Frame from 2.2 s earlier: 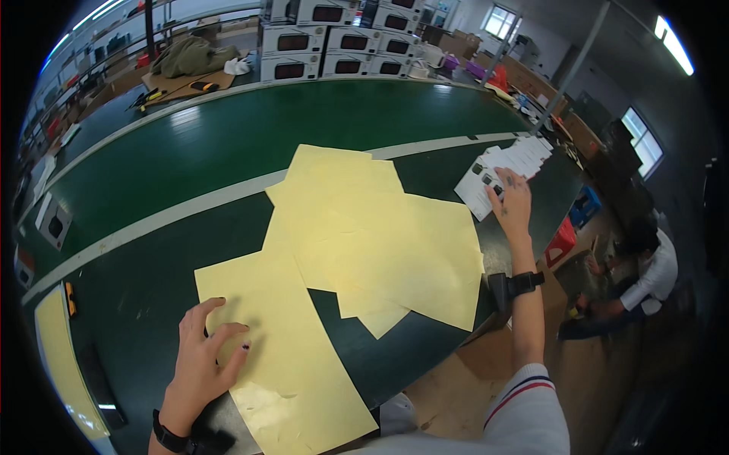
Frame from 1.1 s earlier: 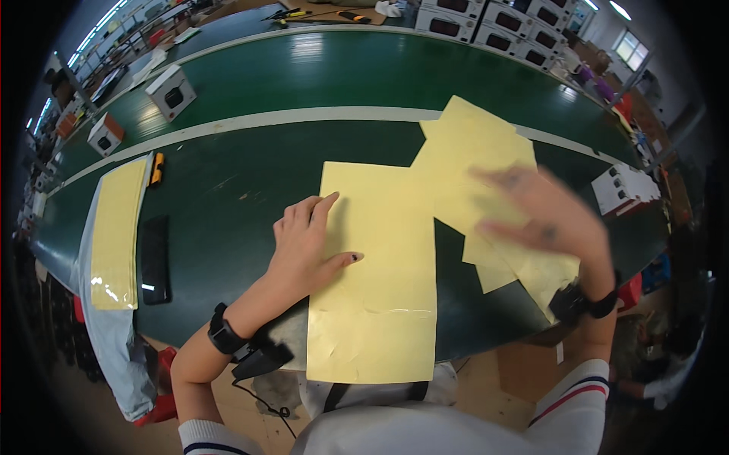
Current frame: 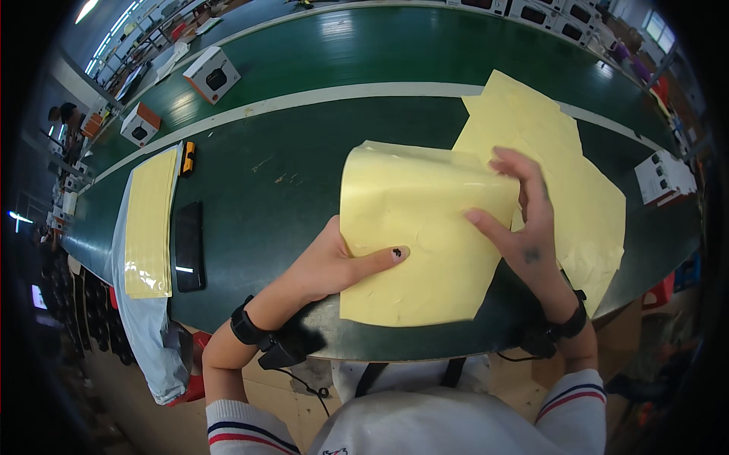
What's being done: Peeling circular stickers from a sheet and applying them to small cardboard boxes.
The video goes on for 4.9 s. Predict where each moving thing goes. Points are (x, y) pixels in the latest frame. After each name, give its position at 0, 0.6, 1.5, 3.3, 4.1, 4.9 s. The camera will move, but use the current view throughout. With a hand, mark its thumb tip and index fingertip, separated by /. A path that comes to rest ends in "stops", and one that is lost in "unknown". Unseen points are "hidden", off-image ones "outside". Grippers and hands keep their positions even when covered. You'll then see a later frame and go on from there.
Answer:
yellow sticker sheet: (419, 233) (410, 212) (443, 163) (445, 285) (439, 248) (421, 233)
small white and orange box: (212, 74) (212, 74) (212, 74) (212, 74) (212, 74) (319, 47)
clear round sticker: hidden hidden hidden (368, 226) (425, 142) (515, 183)
left hand: (407, 252)/(411, 219) (344, 221)/(360, 187) (329, 190)/(346, 175) (360, 239)/(361, 235) (347, 201)/(342, 199) (316, 69)/(303, 41)
right hand: (469, 208)/(490, 160) (509, 213)/(506, 172) (555, 183)/(549, 153) (398, 239)/(384, 221) (446, 137)/(439, 136) (527, 178)/(524, 173)

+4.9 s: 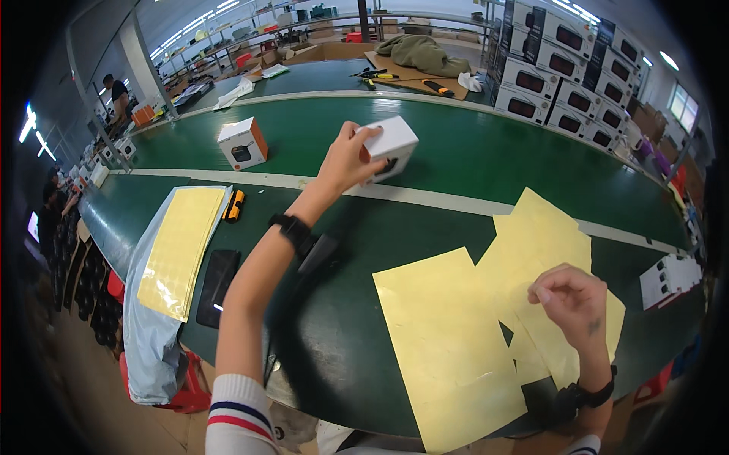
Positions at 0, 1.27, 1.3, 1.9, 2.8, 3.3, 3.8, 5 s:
yellow sticker sheet: (447, 347) (447, 347) (447, 347) (447, 347) (447, 347) (445, 350) (435, 358) (424, 374)
small white and orange box: (388, 148) (443, 401) (443, 401) (438, 405) (464, 399) (646, 271) (636, 290) (636, 290)
clear round sticker: (526, 296) (463, 369) (463, 370) hidden hidden hidden hidden hidden
left hand: (375, 162)/(370, 132) (416, 426)/(447, 405) (416, 426)/(446, 405) (414, 431)/(441, 409) (393, 418)/(418, 377) (382, 343)/(380, 271) (392, 327)/(386, 262) (389, 332)/(401, 319)
right hand: (536, 292)/(535, 288) (480, 371)/(496, 366) (481, 372)/(495, 368) (474, 423)/(487, 414) (462, 431)/(462, 381) (646, 276)/(663, 257) (553, 300)/(566, 250) (417, 337)/(425, 325)

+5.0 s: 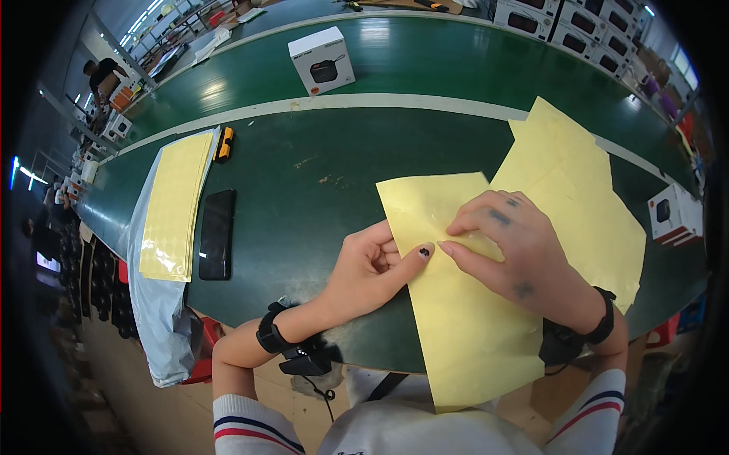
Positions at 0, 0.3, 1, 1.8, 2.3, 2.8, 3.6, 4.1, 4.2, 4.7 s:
yellow sticker sheet: (467, 296) (465, 302) (462, 302) (463, 300) (461, 287) (464, 296) (474, 243) stops
small white and orange box: (321, 61) (321, 61) (321, 61) (321, 61) (321, 61) (321, 61) (321, 61) (451, 43) (493, 64) (506, 322)
clear round sticker: hidden hidden hidden hidden hidden (444, 237) (552, 220) (584, 231) (591, 217) (535, 257)
left hand: (424, 248)/(435, 232) (424, 259)/(430, 243) (422, 262)/(430, 245) (424, 262)/(432, 244) (423, 264)/(432, 247) (424, 261)/(433, 241) (404, 124)/(389, 86) (429, 75)/(427, 45) (445, 103)/(451, 65) (454, 351)/(501, 321)
right hand: (458, 251)/(466, 235) (454, 256)/(460, 242) (456, 254)/(464, 241) (458, 258)/(467, 246) (474, 242)/(476, 233) (462, 250)/(463, 235) (561, 223)/(558, 216) (598, 239)/(597, 231) (605, 228)/(603, 221) (556, 259)/(557, 254)

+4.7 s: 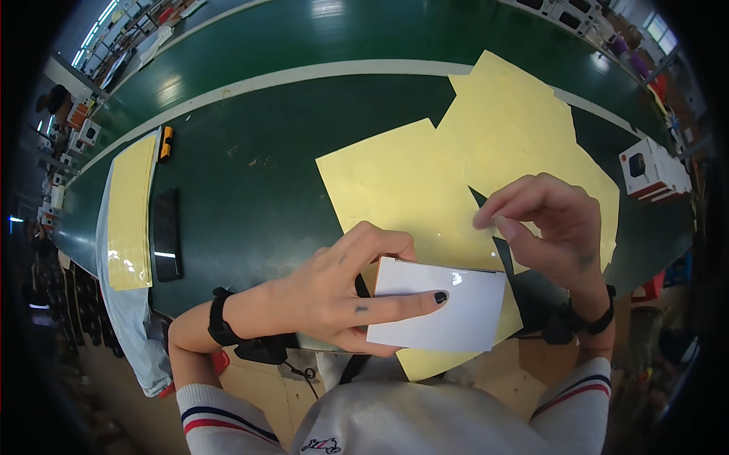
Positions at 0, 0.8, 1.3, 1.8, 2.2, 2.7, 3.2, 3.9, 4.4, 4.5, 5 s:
yellow sticker sheet: (404, 216) (404, 216) (404, 216) (404, 216) (404, 216) (432, 253) (425, 246) (416, 246) (408, 243) (410, 252) (394, 275)
small white and orange box: (436, 305) (433, 309) (434, 308) (434, 314) (443, 305) (600, 188) (628, 161) (635, 166) stops
clear round sticker: (474, 225) (448, 275) (447, 275) (451, 277) (454, 279) hidden hidden hidden hidden hidden hidden
left hand: (396, 333)/(438, 300) (402, 345)/(439, 316) (402, 346)/(441, 313) (400, 350)/(417, 312) (401, 344)/(417, 301) (366, 247)/(353, 177) (349, 230)/(333, 159) (363, 214)/(325, 128) (343, 191)/(354, 179) (349, 202)/(357, 189) (355, 222)/(354, 204)
right hand: (501, 226)/(500, 220) (476, 284)/(486, 278) (471, 324)/(445, 260) (473, 386)/(447, 277) (506, 393)/(487, 307) (580, 215)/(618, 170) (628, 170)/(646, 153) (445, 163)/(457, 118) (454, 151)/(462, 94) (447, 158)/(454, 100) (377, 216)/(380, 199)

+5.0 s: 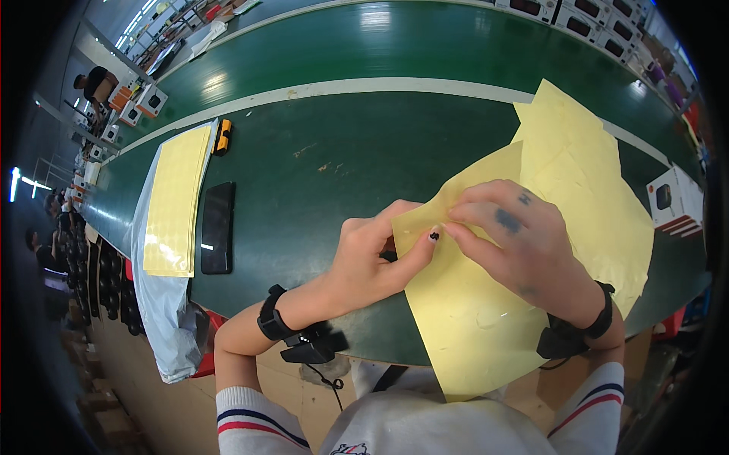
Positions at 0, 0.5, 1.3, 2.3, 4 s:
yellow sticker sheet: (473, 290) (474, 297) (471, 267) (463, 259) (460, 262)
clear round sticker: hidden (443, 220) (475, 182) (456, 209) (455, 207)
left hand: (433, 236)/(433, 218) (430, 239)/(428, 229) (418, 201)/(416, 185) (419, 215)/(416, 175) (421, 222)/(420, 183)
right hand: (458, 232)/(465, 216) (457, 237)/(462, 222) (495, 178)/(487, 177) (468, 201)/(464, 204) (470, 199)/(464, 204)

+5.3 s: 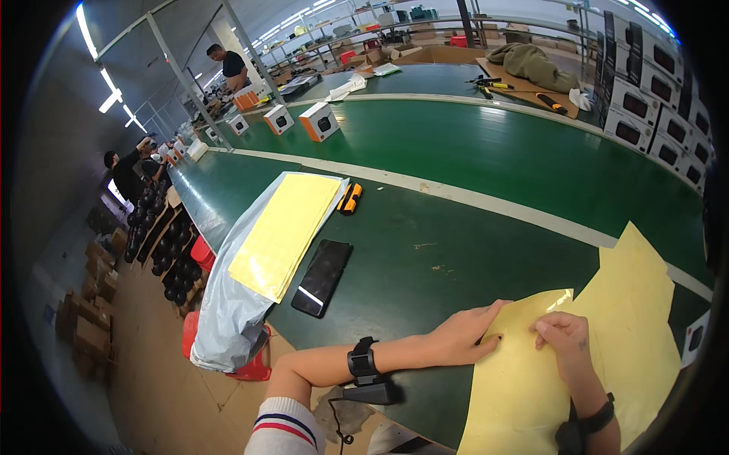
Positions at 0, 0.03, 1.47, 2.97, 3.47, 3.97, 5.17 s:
yellow sticker sheet: (516, 375) (516, 376) (513, 379) (509, 382) (507, 382) (506, 383) (508, 358)
small white and orange box: (319, 122) (319, 122) (319, 122) (319, 122) (319, 122) (319, 122) (375, 122)
right hand: (541, 326)/(535, 329) (541, 326)/(535, 329) (535, 331)/(530, 332) (532, 333)/(527, 334) (531, 334)/(526, 334) (529, 334)/(524, 335) (543, 338)/(538, 343)

